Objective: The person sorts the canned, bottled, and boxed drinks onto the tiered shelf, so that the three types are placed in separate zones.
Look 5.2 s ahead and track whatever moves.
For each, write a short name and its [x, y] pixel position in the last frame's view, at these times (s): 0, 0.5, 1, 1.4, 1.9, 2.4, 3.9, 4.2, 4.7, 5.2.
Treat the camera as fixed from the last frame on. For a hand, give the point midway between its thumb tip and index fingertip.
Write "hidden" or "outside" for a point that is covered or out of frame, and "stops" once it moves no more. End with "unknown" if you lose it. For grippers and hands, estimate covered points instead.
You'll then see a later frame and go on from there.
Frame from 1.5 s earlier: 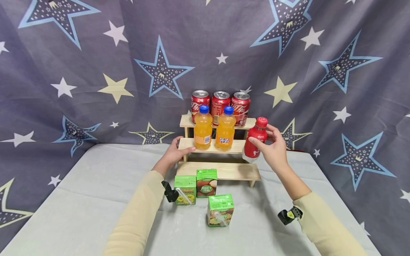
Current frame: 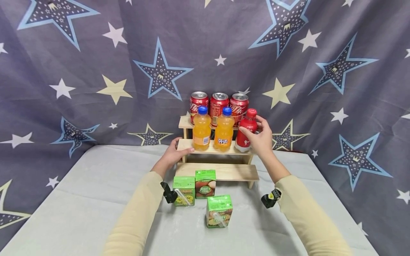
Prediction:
right hand: [244, 121] [241, 121] [240, 120] [240, 121] [243, 125] [246, 132] [227, 179] [222, 192] [215, 205] [215, 203]

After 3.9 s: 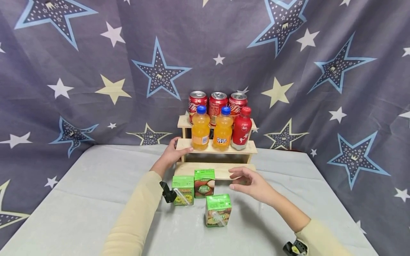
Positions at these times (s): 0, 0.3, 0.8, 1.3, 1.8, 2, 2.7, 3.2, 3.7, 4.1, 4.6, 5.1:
green pineapple juice box: [218, 210] [218, 210] [218, 211] [219, 210] [226, 205] [228, 202] [233, 193] [233, 181] [233, 170] [229, 162] [218, 158] [207, 156]
right hand: [226, 178] [221, 191] [214, 205] [214, 202] [221, 196] [224, 193] [228, 184] [230, 172] [230, 161] [225, 155] [215, 150] [204, 148]

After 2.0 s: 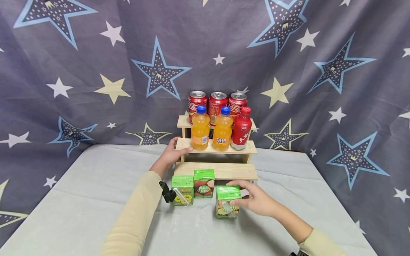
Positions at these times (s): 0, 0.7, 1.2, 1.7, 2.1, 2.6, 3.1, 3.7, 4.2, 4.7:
green pineapple juice box: [228, 202] [233, 193] [233, 181] [233, 170] [228, 162] [218, 158] [206, 156] [199, 157] stops
right hand: [224, 193] [228, 184] [230, 172] [229, 161] [225, 155] [215, 150] [203, 148] [195, 148] [199, 147] [205, 157]

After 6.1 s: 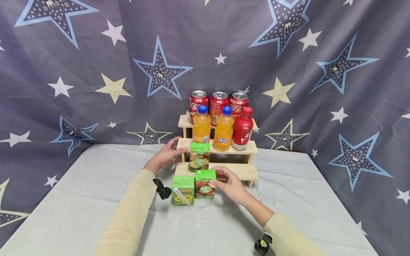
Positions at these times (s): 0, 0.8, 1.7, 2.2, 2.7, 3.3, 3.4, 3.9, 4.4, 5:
green and red apple juice box: [205, 184] [218, 182] [231, 172] [232, 165] [230, 163] [225, 162] [225, 162] [222, 160] stops
right hand: [207, 174] [220, 172] [234, 163] [236, 156] [233, 153] [228, 152] [228, 152] [224, 150] [224, 149] [231, 151]

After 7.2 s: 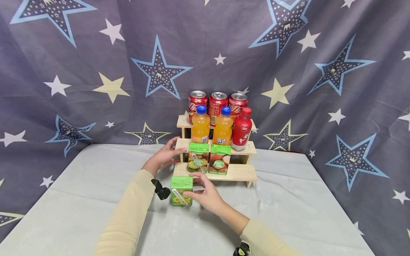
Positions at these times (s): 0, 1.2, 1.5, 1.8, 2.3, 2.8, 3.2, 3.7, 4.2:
green kiwi juice box: [182, 191] [187, 192] [191, 192] [195, 190] [205, 189] [218, 186] [227, 182] [238, 173] [244, 164]
right hand: [183, 182] [188, 183] [192, 183] [197, 181] [207, 181] [219, 178] [229, 174] [241, 166] [247, 157]

